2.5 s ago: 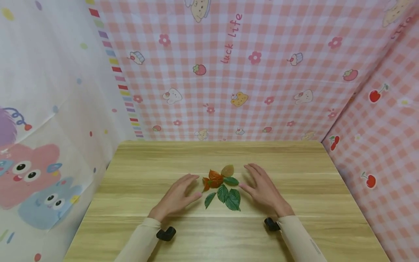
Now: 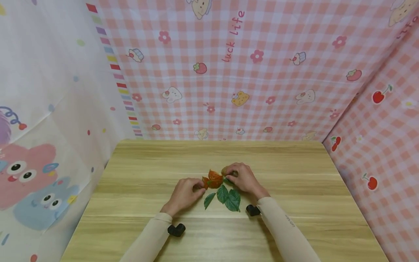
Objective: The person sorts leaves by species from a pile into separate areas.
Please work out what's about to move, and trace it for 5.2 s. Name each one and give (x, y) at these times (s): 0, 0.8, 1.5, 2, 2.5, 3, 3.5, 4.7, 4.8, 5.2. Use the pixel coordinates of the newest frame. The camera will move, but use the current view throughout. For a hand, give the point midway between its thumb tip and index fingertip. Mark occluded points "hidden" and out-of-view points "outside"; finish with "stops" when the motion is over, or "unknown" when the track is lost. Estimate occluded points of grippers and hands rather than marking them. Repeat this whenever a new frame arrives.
small orange leaf: (205, 182) (197, 182) (176, 171) (172, 167) (165, 163) stops
orange leaf with pale underside: (225, 172) (225, 171) (225, 171) (225, 172) (224, 172) (224, 172) (224, 172) (224, 163) (221, 161) (209, 160)
left hand: (205, 186) (194, 184) (174, 173) (169, 168) (162, 165) stops
right hand: (224, 174) (223, 173) (223, 174) (224, 174) (224, 174) (224, 174) (224, 173) (226, 163) (223, 161) (211, 160)

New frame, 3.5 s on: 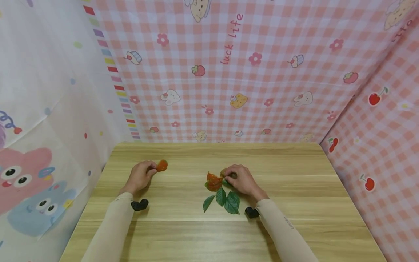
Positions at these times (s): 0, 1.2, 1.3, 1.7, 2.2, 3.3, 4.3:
orange leaf with pale underside: (223, 174) (223, 165) (220, 163) (208, 163) (198, 169) (184, 173) (175, 175)
right hand: (223, 175) (224, 165) (222, 163) (210, 162) (201, 165) (188, 168) (176, 168)

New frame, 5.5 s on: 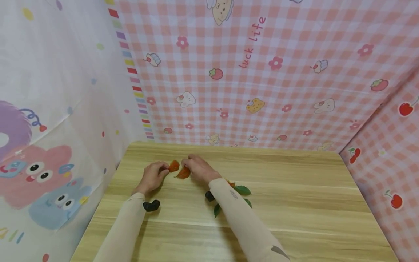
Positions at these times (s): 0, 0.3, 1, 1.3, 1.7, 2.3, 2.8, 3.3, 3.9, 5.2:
left hand: (170, 168) (170, 168) (170, 168) (170, 168) (170, 168) (171, 168) (169, 165) (176, 163) (206, 175) (221, 189)
right hand: (185, 166) (185, 164) (184, 165) (183, 165) (182, 165) (187, 163) (193, 165) (205, 168) (230, 173) (232, 181)

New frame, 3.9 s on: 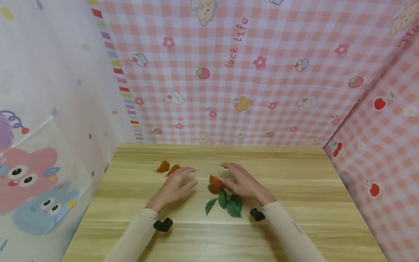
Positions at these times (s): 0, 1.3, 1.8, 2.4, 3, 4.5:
orange leaf with green edge: (215, 189) (215, 189) (217, 191) (216, 191) (211, 194) (176, 185)
left hand: (197, 174) (211, 187) (211, 186) (210, 186) (204, 191) (174, 178)
right hand: (220, 170) (222, 179) stops

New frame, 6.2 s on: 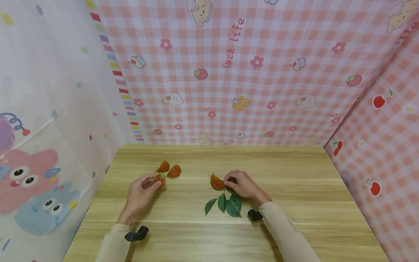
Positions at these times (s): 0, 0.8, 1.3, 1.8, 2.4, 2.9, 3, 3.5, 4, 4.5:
red-orange leaf: (217, 184) (218, 184) (217, 184) (217, 184) (217, 183) (218, 182) (216, 180) (200, 184) (187, 187) (186, 190)
left hand: (162, 177) (155, 176) (156, 177) (154, 179) stops
right hand: (222, 181) (222, 181) (222, 181) (222, 181) (222, 180) (222, 179) (220, 179) (205, 183) (191, 184) (190, 184)

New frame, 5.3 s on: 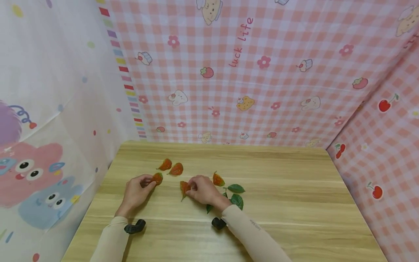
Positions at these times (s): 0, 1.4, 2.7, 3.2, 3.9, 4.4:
red-orange leaf: (185, 188) (170, 185) stops
right hand: (187, 186) (171, 184) (171, 184) (171, 184) (172, 183) (179, 182)

